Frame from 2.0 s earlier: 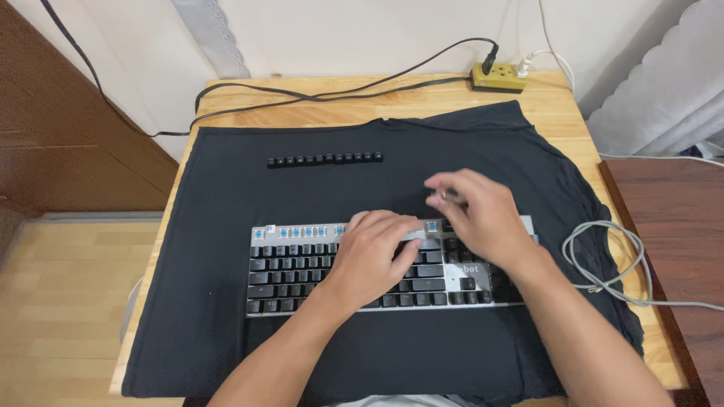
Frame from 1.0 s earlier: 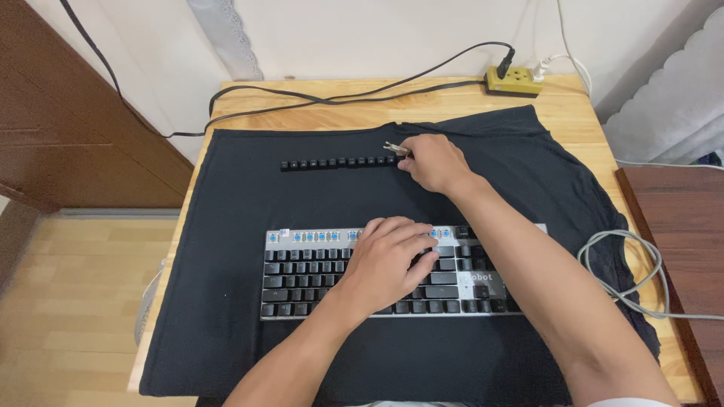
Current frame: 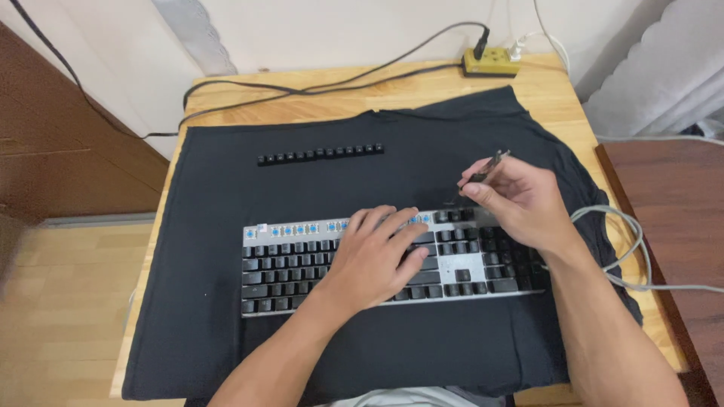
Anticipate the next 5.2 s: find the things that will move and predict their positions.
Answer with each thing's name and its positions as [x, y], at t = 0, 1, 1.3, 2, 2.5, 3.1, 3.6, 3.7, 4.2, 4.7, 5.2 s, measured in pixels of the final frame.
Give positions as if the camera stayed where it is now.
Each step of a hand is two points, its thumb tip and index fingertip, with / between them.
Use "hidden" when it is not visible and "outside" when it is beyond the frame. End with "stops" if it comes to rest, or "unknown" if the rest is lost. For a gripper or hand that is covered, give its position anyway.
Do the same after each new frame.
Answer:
keycap puller: [484, 173] [466, 193] [459, 200] [456, 203] [459, 209] [446, 210] [443, 231] [445, 234] [444, 159] [385, 136] [398, 126]
black keycap: [442, 216] [442, 216] [442, 216] [442, 216] [424, 222] [415, 225] [411, 222] [411, 221] [425, 160] [387, 146] [388, 147]
left hand: [423, 250]/[424, 227] [420, 250]/[421, 226] [419, 250]/[421, 227] [418, 251]/[421, 228] [425, 242]/[418, 208] [421, 237]/[412, 217] [409, 231]/[413, 209] [406, 232]/[406, 204] [415, 243]/[417, 221] [414, 247]/[415, 229] [415, 248]/[418, 229]
right hand: [464, 184]/[462, 172] [449, 200]/[446, 196] [450, 208]/[443, 202] [444, 209]/[436, 208] [431, 217]/[427, 215] [425, 216]/[422, 213] [421, 228]/[416, 219] [422, 224]/[416, 215] [429, 168]/[430, 153] [390, 152]/[389, 139] [389, 149]/[392, 127]

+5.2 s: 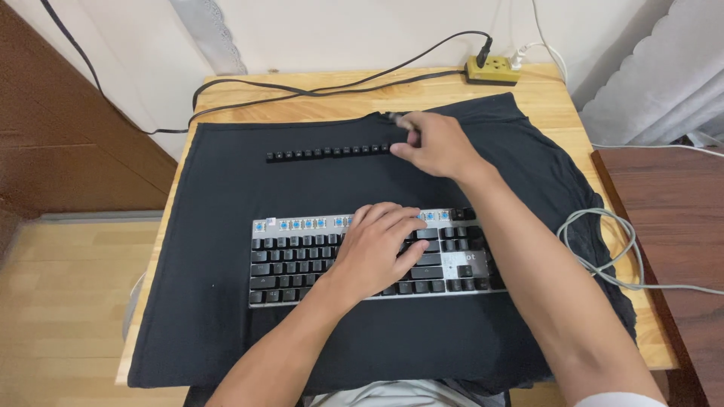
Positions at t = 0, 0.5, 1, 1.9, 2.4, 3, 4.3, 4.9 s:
keycap puller: [407, 127] [488, 163] [482, 196] [477, 199] [511, 191] [458, 212] [460, 216] [467, 234]
black keycap: [457, 214] [457, 214] [457, 214] [457, 214] [469, 210] [420, 226] [424, 218] [420, 219]
left hand: [422, 242]/[425, 225] [424, 244]/[426, 224] [424, 244]/[427, 225] [427, 244]/[425, 225] [425, 243]/[428, 217] [430, 238]/[420, 218] [421, 230]/[425, 209] [417, 227]/[423, 208]
right hand: [398, 148]/[401, 128] [472, 179]/[476, 153] [463, 206]/[469, 194] [464, 206]/[458, 207] [472, 198]/[472, 199] [431, 218]/[428, 218] [435, 216]/[437, 216] [441, 215]/[432, 218]

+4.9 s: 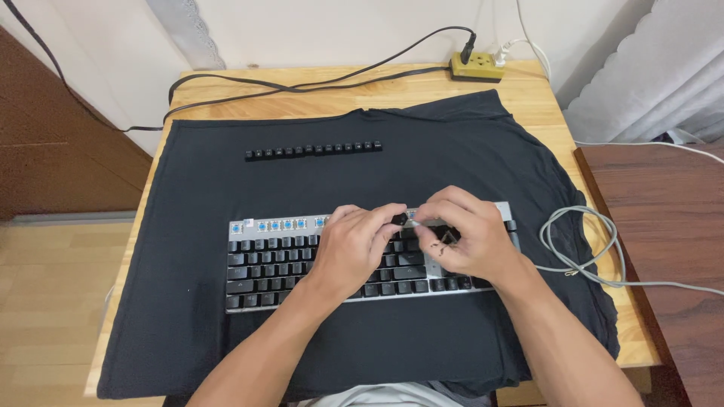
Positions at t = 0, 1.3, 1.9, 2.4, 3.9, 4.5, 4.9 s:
keycap puller: [446, 235] [387, 133] [387, 141] [471, 175] [453, 210] [468, 200] [464, 204]
black keycap: [399, 219] [384, 144] stops
left hand: [397, 227]/[402, 209] [402, 245]/[403, 226] [400, 245]/[402, 224] [434, 248]/[442, 214] [441, 223]/[437, 208] stops
right hand: [419, 215]/[410, 219] [391, 147]/[390, 137] [386, 154]/[388, 135] [463, 190]/[458, 169] [454, 210]/[442, 204] [457, 202]/[448, 199] [455, 209]/[447, 207]

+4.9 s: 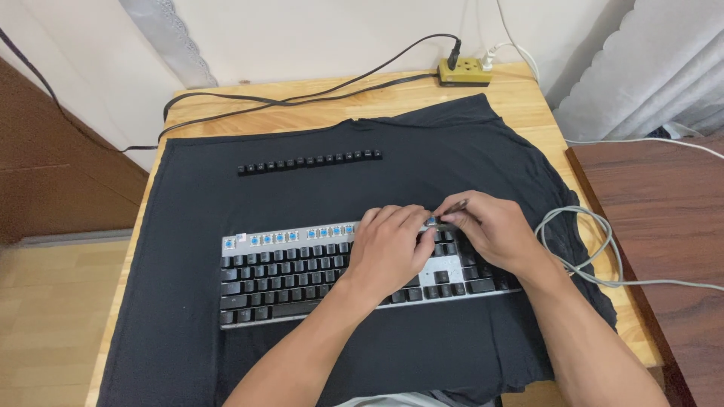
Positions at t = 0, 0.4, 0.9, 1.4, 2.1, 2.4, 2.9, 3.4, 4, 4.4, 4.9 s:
keycap puller: [455, 208] [463, 208] [467, 209] [466, 201] [469, 225] [461, 229] [440, 175] [388, 143] [451, 142] [549, 199] [531, 220]
black keycap: [442, 219] [442, 219] [429, 218] [428, 221] [426, 214] [428, 212] [417, 167] [384, 151] stops
left hand: [432, 231]/[429, 214] [433, 232]/[428, 214] [437, 231]/[427, 203] [442, 232]/[427, 215] [429, 224]/[424, 205] [422, 221]/[421, 202] [429, 229]/[433, 217] [428, 231]/[432, 218] [434, 235]/[437, 224] [469, 261]/[472, 234] [510, 258]/[496, 212]
right hand: [446, 214]/[439, 212] [450, 207]/[442, 208] [440, 210]/[440, 212] [440, 209]/[439, 207] [453, 212]/[441, 217] [430, 220]/[426, 200] [422, 176]/[420, 163] [388, 157]/[387, 144] [453, 155]/[446, 135] [531, 211]/[537, 197] [512, 224]/[518, 214]

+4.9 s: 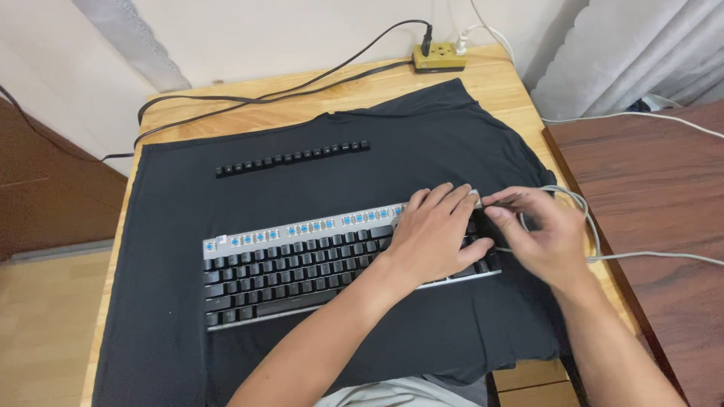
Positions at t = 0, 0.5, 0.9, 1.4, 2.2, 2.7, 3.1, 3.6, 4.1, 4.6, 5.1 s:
keycap puller: [506, 202] [496, 205] [521, 199] [512, 211] [530, 233] [503, 230] [507, 206] [495, 197] [448, 142] [433, 144] [460, 140]
black keycap: [480, 211] [482, 208] [484, 206] [471, 214] [467, 210] [469, 207] [470, 197] [458, 188] [445, 174] [433, 161] [423, 150]
left hand: [488, 241]/[474, 197] [488, 242]/[472, 199] [488, 242]/[473, 197] [479, 226]/[472, 204] [473, 222]/[470, 205] [464, 215]/[466, 196] [463, 215]/[466, 198] [449, 195]/[456, 198] [467, 222]/[471, 210] [468, 223]/[471, 209] [471, 227]/[474, 216]
right hand: [488, 207]/[493, 197] [478, 205]/[482, 213] [498, 197]/[499, 199] [484, 205]/[484, 208] [517, 214]/[505, 225] [473, 213]/[471, 198] [485, 196]/[480, 188] [469, 196]/[463, 180] [441, 149]/[439, 137] [431, 153]/[429, 141] [457, 158]/[445, 135]

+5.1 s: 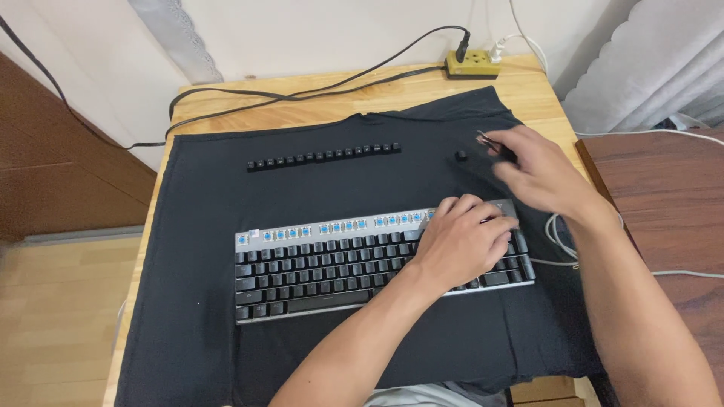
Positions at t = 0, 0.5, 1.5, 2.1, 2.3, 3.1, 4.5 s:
keycap puller: [499, 148] [543, 201] [515, 217] [522, 215] [526, 215] [544, 215] [540, 177]
black keycap: hidden [501, 224] hidden [495, 219] [495, 219] [502, 215] [514, 168]
left hand: [508, 236]/[512, 225] [500, 224]/[497, 217] [492, 223]/[488, 216] [486, 228]/[492, 217] [487, 229]/[492, 216] [510, 221]/[503, 212] [500, 225]/[500, 224]
right hand: [495, 166]/[483, 142] [526, 212]/[526, 202] [504, 225]/[501, 217] [507, 215]/[510, 219] [511, 214]/[510, 215] [518, 211]/[518, 208] [519, 173]/[520, 159]

